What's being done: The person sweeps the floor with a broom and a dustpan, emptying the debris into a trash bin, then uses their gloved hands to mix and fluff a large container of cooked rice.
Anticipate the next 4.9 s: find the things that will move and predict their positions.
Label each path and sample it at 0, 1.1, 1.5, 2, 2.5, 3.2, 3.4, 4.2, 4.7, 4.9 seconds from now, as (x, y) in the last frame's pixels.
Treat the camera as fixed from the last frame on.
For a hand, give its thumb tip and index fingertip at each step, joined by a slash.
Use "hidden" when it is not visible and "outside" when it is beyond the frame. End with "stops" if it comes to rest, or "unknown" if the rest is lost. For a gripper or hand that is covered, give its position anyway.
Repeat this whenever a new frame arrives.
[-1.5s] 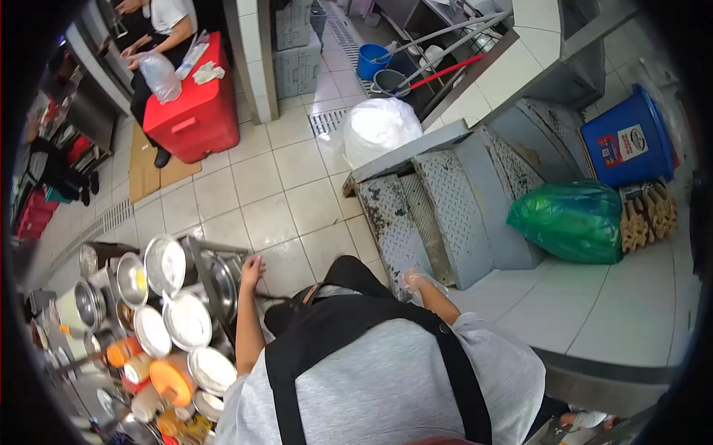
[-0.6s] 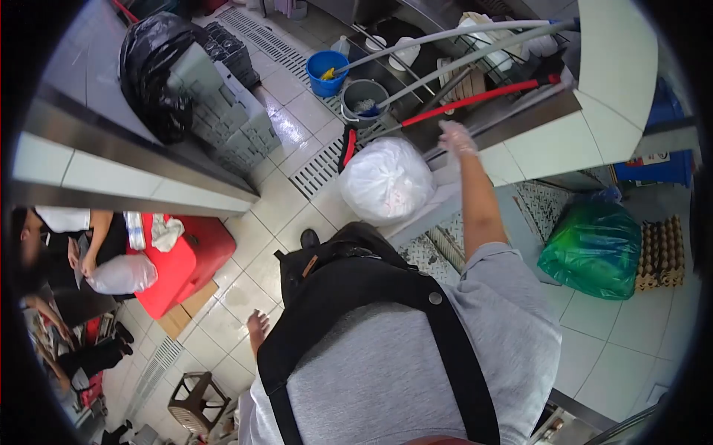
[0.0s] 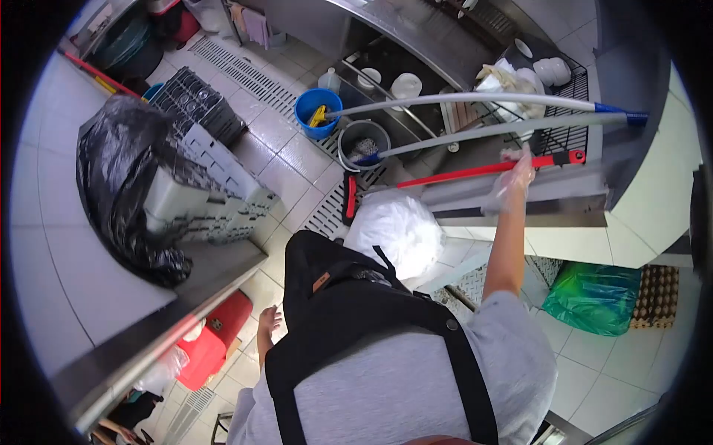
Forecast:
red broom: (446, 177) (398, 173) (403, 180) (412, 217) (409, 240) (355, 276) (351, 320) (323, 382) (389, 408) (410, 422)
blue long-handled dustpan: hidden hidden (379, 79) (372, 89) (358, 69) (275, 100) (293, 161) (433, 417) outside outside
left hand: (278, 308)/(276, 306) (402, 65)/(397, 64) (384, 85)/(376, 87) (359, 126)/(352, 129) (329, 202)/(324, 208) (289, 209)/(274, 182) (269, 157)/(275, 153) (518, 416)/(524, 403) outside outside
right hand: (525, 145)/(519, 153) (518, 124)/(516, 138) (532, 147)/(527, 158) (537, 230)/(530, 247) (522, 293)/(517, 305) (359, 313)/(359, 314) (359, 356)/(356, 359) (307, 428)/(305, 426) (392, 440)/(382, 440) outside

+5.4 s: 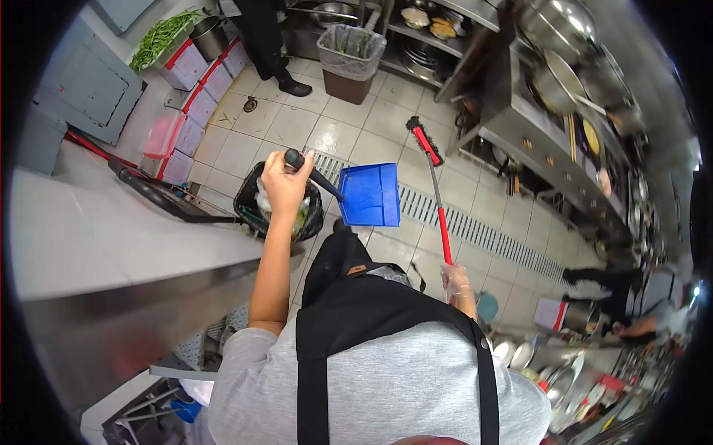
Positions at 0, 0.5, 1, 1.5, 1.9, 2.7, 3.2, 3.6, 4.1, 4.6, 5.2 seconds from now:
red broom: (441, 215) (428, 109) (426, 101) (432, 101) (436, 103) (378, 91) (338, 56) (322, 36) (313, 27) (319, 27) (312, 25)
blue long-handled dustpan: (360, 195) (349, 95) (371, 76) (373, 81) (359, 82) (314, 92) (278, 85) (273, 74) stops
left hand: (310, 155)/(300, 159) (323, 107)/(319, 109) (364, 88)/(362, 87) (372, 89)/(369, 89) (342, 89)/(340, 89) (294, 107)/(292, 108) (269, 105)/(268, 108) (270, 88)/(269, 91) (274, 92)/(273, 94) stops
right hand: (441, 262)/(442, 268) (442, 130)/(443, 129) (441, 119)/(446, 122) (449, 121)/(453, 123) (461, 127)/(462, 128) (412, 98)/(414, 105) (354, 59)/(361, 64) (334, 39)/(340, 42) (322, 29)/(328, 29) (326, 31)/(334, 30) (317, 27)/(326, 28)

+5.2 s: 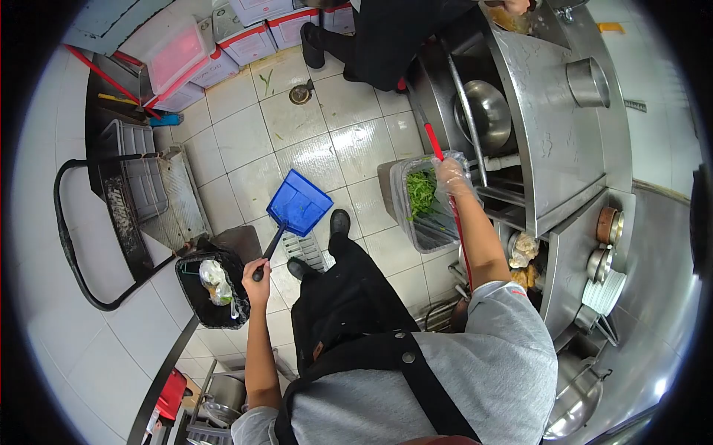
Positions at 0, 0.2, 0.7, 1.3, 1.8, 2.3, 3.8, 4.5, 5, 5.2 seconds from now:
red broom: (435, 141) (432, 139) (395, 197) (282, 101) (322, 171) (319, 179) (322, 276) (332, 319) (319, 285) (308, 254)
blue long-handled dustpan: (295, 208) (296, 207) (284, 210) (258, 227) (262, 248) (257, 241) (269, 315) (261, 299) (220, 242) (211, 198)
left hand: (267, 264)/(265, 261) (267, 264)/(266, 261) (260, 262)/(257, 260) (267, 301)/(264, 300) (271, 311)/(269, 310) (266, 286)/(263, 285) (283, 343)/(282, 343) (268, 335)/(266, 333) (209, 275)/(208, 271) (186, 232)/(185, 227)
right hand: (433, 157)/(441, 167) (429, 156)/(439, 165) (403, 224)/(412, 234) (294, 111)/(302, 114) (345, 188)/(337, 169) (342, 199)/(344, 195) (341, 288)/(343, 280) (354, 348)/(362, 343) (338, 326)/(343, 315) (311, 293)/(323, 277)

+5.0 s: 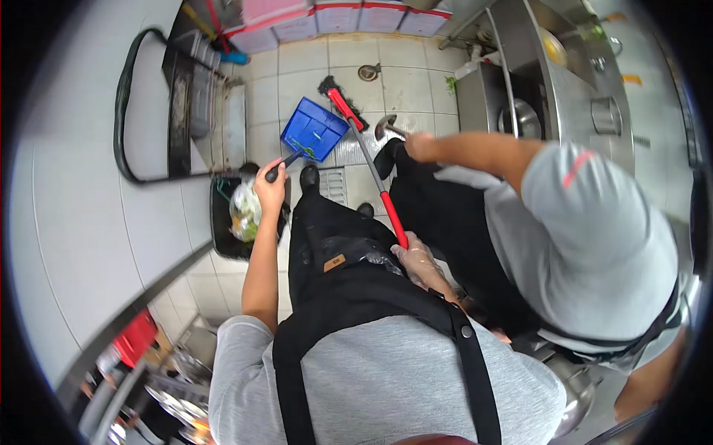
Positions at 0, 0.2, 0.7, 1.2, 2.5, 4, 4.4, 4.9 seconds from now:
red broom: (388, 202) (389, 168) (449, 96) (440, 105) (441, 95) (428, 90) (415, 88) (403, 76)
blue long-handled dustpan: (310, 135) (309, 100) (351, 53) (385, 51) (399, 39) (405, 47) stops
left hand: (282, 164)/(281, 160) (270, 122)/(270, 119) (283, 58)/(282, 58) (323, 32)/(320, 34) (346, 21)/(347, 21) (369, 32)/(368, 33) stops
right hand: (396, 248)/(401, 240) (384, 202)/(396, 194) (444, 112)/(446, 115) (438, 116)/(438, 126) (432, 100)/(429, 111) (421, 95)/(412, 107) (410, 95)/(396, 106) (401, 85)/(391, 92)

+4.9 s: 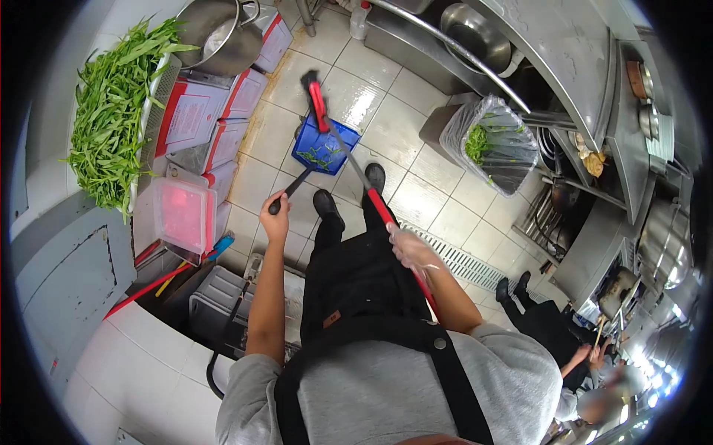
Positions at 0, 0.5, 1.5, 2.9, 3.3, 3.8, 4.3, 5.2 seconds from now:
red broom: (377, 200) (374, 200) (442, 174) (393, 129) (403, 137) (397, 156) (388, 200) (415, 278)
blue long-handled dustpan: (321, 150) (316, 153) (346, 149) (319, 168) (326, 162) (328, 167) (325, 182) (341, 241)
left hand: (285, 194)/(284, 191) (283, 201)/(283, 198) (302, 194)/(303, 189) (277, 225)/(276, 221) (293, 229)/(291, 224) (299, 226)/(296, 222) (303, 247)/(301, 243) (318, 283)/(316, 279)
right hand: (390, 217)/(393, 237) (388, 214)/(389, 236) (439, 195)/(441, 212) (392, 143)/(402, 156) (407, 152)/(415, 162) (408, 173)/(420, 189) (404, 214)/(418, 232) (427, 288)/(434, 300)

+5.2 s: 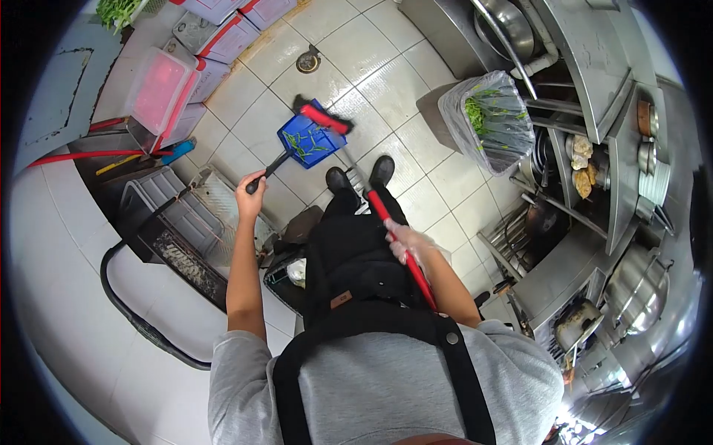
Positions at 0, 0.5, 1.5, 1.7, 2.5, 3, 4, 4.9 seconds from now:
red broom: (378, 204) (365, 179) (422, 234) (448, 252) (461, 286) (521, 265) (475, 271) (466, 292)
blue long-handled dustpan: (306, 138) (289, 163) (300, 164) (326, 148) (579, 277) (579, 275) (547, 235) (554, 219)
left hand: (262, 179)/(263, 173) (255, 211)/(255, 206) (195, 235)/(204, 236) (154, 277)/(170, 278) (514, 436)/(490, 424) (506, 412)/(480, 399) (489, 335)/(492, 332) (475, 330)/(478, 325)
right hand: (388, 219)/(393, 239) (373, 192)/(379, 211) (430, 253)/(432, 272) (448, 266)/(450, 282) (455, 304)/(453, 306) (520, 276)/(519, 273) (473, 302)/(475, 298) (461, 319)/(462, 316)

